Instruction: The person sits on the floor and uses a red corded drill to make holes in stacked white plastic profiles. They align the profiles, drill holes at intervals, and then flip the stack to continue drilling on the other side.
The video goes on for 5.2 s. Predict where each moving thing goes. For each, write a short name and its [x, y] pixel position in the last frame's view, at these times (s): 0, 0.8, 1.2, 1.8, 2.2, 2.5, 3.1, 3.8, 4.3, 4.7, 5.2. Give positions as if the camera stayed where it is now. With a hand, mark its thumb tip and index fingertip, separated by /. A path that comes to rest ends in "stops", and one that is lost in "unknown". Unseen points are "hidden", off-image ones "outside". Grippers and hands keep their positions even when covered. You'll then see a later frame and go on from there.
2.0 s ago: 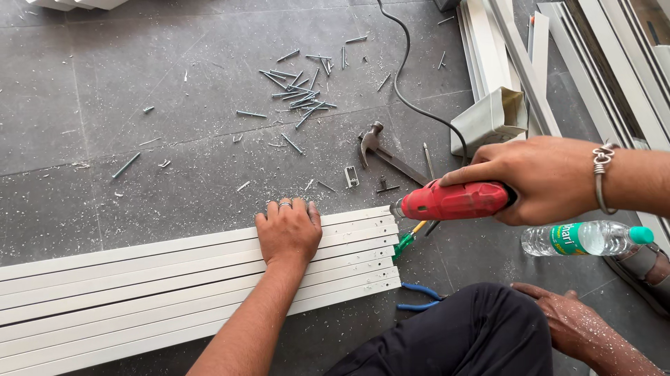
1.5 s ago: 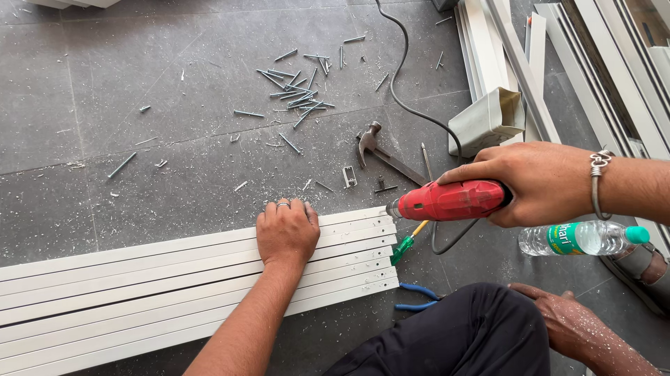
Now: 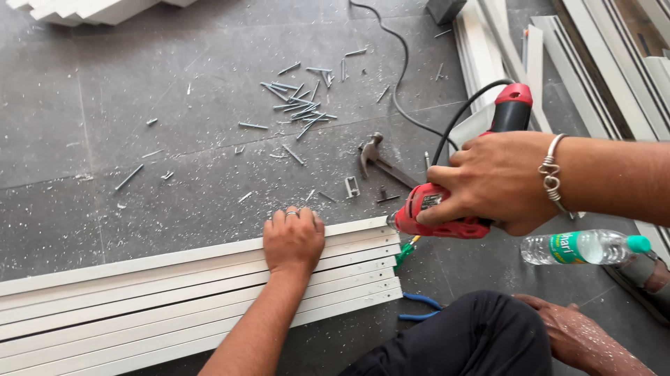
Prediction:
red corded drill: [466, 188] [477, 342] [500, 355] [509, 361] stops
bundle of white plastic profiles: [199, 322] [199, 322] [199, 322] [199, 322] [199, 322] [199, 322] [98, 352] [94, 360] [97, 360] [113, 347] [123, 341]
green-handled screwdriver with yellow shaft: [412, 242] [412, 242] [412, 242] [412, 242] [412, 242] [412, 242] [412, 242] [412, 242] [412, 242] [445, 233] [433, 224]
left hand: [313, 215]/[305, 225] [293, 269]/[277, 240] [274, 315]/[254, 257] [213, 330]/[187, 269] [203, 308]/[168, 269] [199, 297]/[163, 266] [197, 294]/[162, 267] [224, 333]/[210, 271] [202, 320]/[200, 280] [203, 322]/[203, 278] [201, 322]/[205, 271]
right hand: [506, 211]/[414, 224] [483, 369]/[491, 349] outside/[508, 365] outside/[427, 340] [335, 276]/[342, 256] [370, 245]/[381, 230] [386, 245]/[386, 231] [379, 247]/[381, 236] [379, 248]/[381, 240] [392, 247]/[399, 226] [386, 245]/[395, 233]

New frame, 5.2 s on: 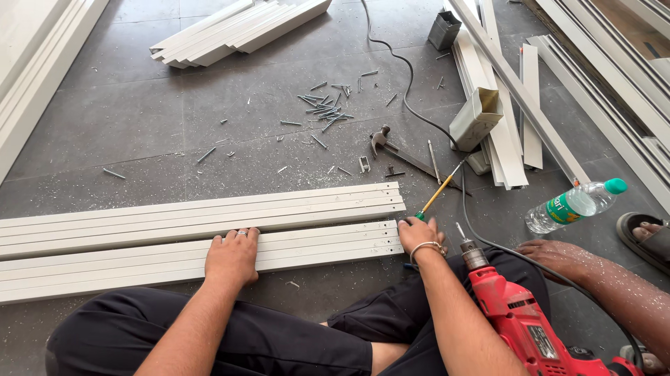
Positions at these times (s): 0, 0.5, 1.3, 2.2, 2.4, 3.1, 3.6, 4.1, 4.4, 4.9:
bundle of white plastic profiles: [194, 219] [194, 219] [194, 219] [189, 212] [210, 205] [199, 219] [197, 228] [204, 229] [204, 227] [196, 224]
green-handled screwdriver with yellow shaft: [437, 194] [450, 213] stops
left hand: [247, 268]/[252, 231] [257, 280]/[259, 238] [276, 291]/[277, 242] [251, 240]/[238, 194] [255, 232]/[245, 191] [265, 237]/[260, 198] [264, 243]/[260, 201] [259, 225]/[252, 199] [269, 216]/[253, 195] [273, 210]/[255, 193]
right hand: [401, 224]/[411, 218] [339, 277]/[322, 236] [335, 272]/[309, 234] [336, 226]/[319, 188] [336, 212]/[309, 176] [330, 217]/[305, 187] [308, 290]/[288, 224] [267, 279]/[264, 227] [326, 207]/[336, 184] [365, 196]/[384, 176]

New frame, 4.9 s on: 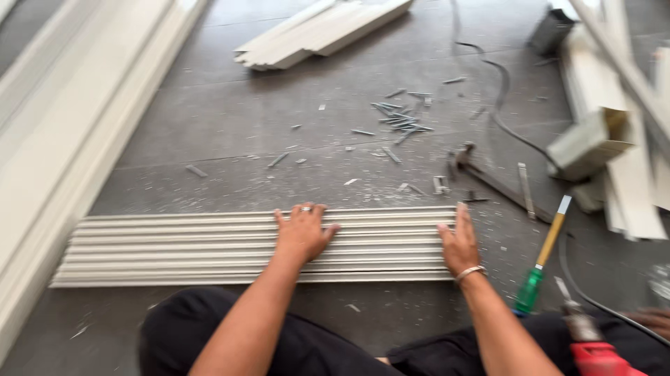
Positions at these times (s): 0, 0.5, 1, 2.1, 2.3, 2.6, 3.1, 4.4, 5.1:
left hand: [339, 223]/[322, 202] [335, 220]/[320, 207] [370, 273]/[358, 213] [358, 242]/[351, 210] [348, 233]/[336, 202] [339, 233]/[325, 206] [338, 233]/[325, 207] [352, 236]/[338, 207] [317, 208]/[317, 217]
right hand: [439, 219]/[463, 197] [431, 222]/[461, 202] [516, 218]/[505, 209] [456, 240]/[471, 229] [347, 265]/[357, 232] [367, 256]/[394, 219] [369, 255]/[393, 218] [372, 282]/[380, 244] [465, 225]/[462, 222]

